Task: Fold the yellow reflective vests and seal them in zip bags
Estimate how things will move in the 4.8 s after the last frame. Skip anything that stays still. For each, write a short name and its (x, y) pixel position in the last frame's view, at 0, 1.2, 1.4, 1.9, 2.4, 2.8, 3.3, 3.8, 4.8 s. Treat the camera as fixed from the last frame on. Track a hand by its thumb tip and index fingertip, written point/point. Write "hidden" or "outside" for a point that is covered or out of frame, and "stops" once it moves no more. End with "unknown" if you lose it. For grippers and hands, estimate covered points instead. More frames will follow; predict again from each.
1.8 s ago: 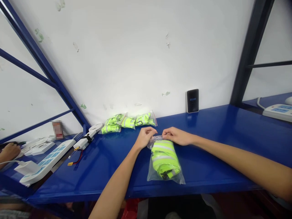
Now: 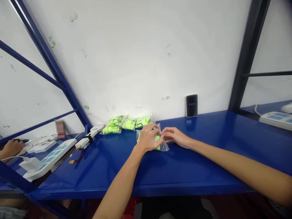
yellow reflective vest: (153, 140) (154, 139) (150, 139) (153, 138) (157, 138) (157, 137) (160, 129) (175, 118) (173, 123)
clear zip bag: (154, 140) (155, 138) (153, 138) (153, 138) (156, 138) (155, 138) (140, 137) (112, 142) (108, 144)
left hand: (162, 136)/(159, 137) (154, 128)/(155, 129) (139, 125)/(138, 126) (144, 136)/(140, 143) (150, 139)/(148, 143) (152, 138)/(149, 141) (135, 136)/(133, 141) (100, 136)/(98, 135) (169, 133)/(169, 127)
right hand: (162, 134)/(163, 135) (168, 135)/(167, 134) (164, 137)/(163, 138) (161, 138)/(160, 138) (161, 139)/(161, 136) (160, 137)/(160, 133) (166, 128)/(166, 124) (176, 119)/(178, 115) (172, 119)/(174, 119)

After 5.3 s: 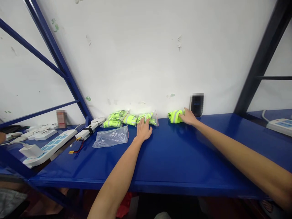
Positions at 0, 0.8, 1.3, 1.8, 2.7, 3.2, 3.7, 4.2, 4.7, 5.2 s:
yellow reflective vest: (146, 118) (146, 118) (146, 119) (154, 133) (155, 129) (154, 130) (155, 128) (157, 106) (155, 118) (154, 122)
clear zip bag: (148, 118) (148, 118) (147, 119) (156, 134) (157, 129) (156, 131) (154, 129) (106, 126) (107, 134) (107, 138)
left hand: (150, 127)/(149, 119) (140, 127)/(143, 127) (147, 129)/(152, 130) (159, 133)/(157, 133) (145, 122)/(145, 119) (147, 123)/(147, 126) (140, 117)/(140, 125) (87, 118)/(88, 124) (113, 126)/(110, 126) (120, 137)/(115, 133)
right hand: (177, 115)/(183, 108) (180, 127)/(175, 115) (152, 117)/(153, 118) (160, 134)/(161, 137) (166, 130)/(163, 132) unknown

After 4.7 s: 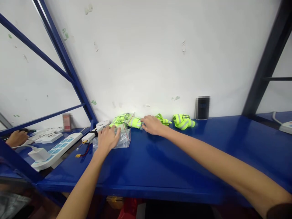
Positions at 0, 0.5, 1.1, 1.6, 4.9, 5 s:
yellow reflective vest: (122, 119) (122, 119) (125, 117) (154, 134) (152, 138) (161, 137)
clear zip bag: (124, 118) (124, 118) (127, 117) (154, 135) (153, 137) (162, 137)
left hand: (119, 129)/(116, 129) (125, 140)/(121, 136) (130, 119)/(125, 114) (162, 139)/(158, 134) unknown
right hand: (143, 125)/(142, 123) (153, 135)/(149, 129) (163, 146)/(158, 146) (163, 129)/(161, 133) (163, 146)/(159, 136) (163, 147)/(159, 134)

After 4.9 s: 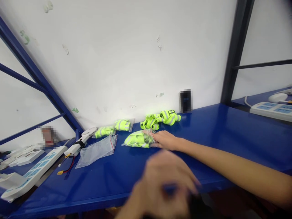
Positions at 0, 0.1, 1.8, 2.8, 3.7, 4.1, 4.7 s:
yellow reflective vest: (138, 140) (145, 139) (144, 93) (148, 114) stops
clear zip bag: (139, 139) (146, 138) (98, 134) (107, 139) (108, 145) (105, 149) (97, 148)
right hand: (151, 146)/(147, 136) (151, 147)/(146, 134) (151, 81)/(148, 77) (119, 127)/(122, 131) (118, 143)/(126, 142) (117, 145)/(122, 141) (124, 133)/(123, 126)

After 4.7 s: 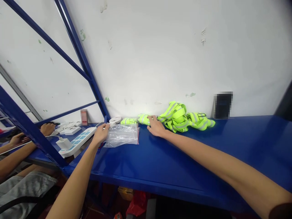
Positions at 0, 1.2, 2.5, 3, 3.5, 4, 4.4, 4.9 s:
clear zip bag: (122, 134) (129, 140) (129, 140) (129, 140) (129, 140) (129, 140) (129, 140) hidden
yellow reflective vest: (145, 119) (170, 140) (170, 136) (175, 136) (171, 140) (174, 147) (178, 128) (174, 115)
clear zip bag: (146, 119) (172, 141) (177, 136) (184, 135) (179, 140) (181, 147) (134, 131) (126, 139)
left hand: (110, 125)/(110, 130) (171, 134)/(172, 132) (180, 139)/(180, 143) (168, 131)/(167, 133) (161, 128)/(163, 133) (165, 127)/(164, 137) (114, 121)/(116, 128) (118, 128)/(110, 123)
right hand: (148, 126)/(147, 120) (180, 144)/(174, 140) (183, 135)/(183, 140) (187, 135)/(190, 137) (187, 144)/(176, 139) (181, 154)/(183, 148) (198, 132)/(190, 118) (184, 110)/(179, 106)

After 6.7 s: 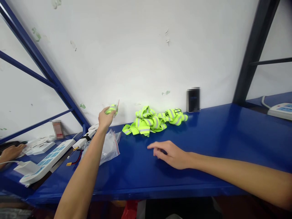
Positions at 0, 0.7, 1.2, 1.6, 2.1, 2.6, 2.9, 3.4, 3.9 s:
yellow reflective vest: (111, 110) (151, 138) (148, 143) (146, 141) (147, 140) (151, 144) (151, 145) (151, 147) (154, 149)
clear zip bag: (112, 109) (154, 136) (151, 142) (150, 140) (153, 138) (153, 144) (153, 144) (152, 146) (155, 149)
left hand: (116, 111)/(110, 108) (157, 139)/(157, 137) (161, 142)/(159, 141) (158, 142)/(159, 140) (154, 140)/(157, 140) (149, 134)/(149, 130) (150, 134)/(150, 133) (156, 136)/(154, 136) (158, 139)/(157, 136)
right hand: (156, 152)/(148, 150) (162, 132)/(163, 137) (160, 137)/(163, 144) (160, 136)/(162, 141) (164, 133)/(165, 136) (161, 144)/(160, 145) (161, 147)/(156, 142) (159, 147)/(159, 148) (161, 147)/(165, 150)

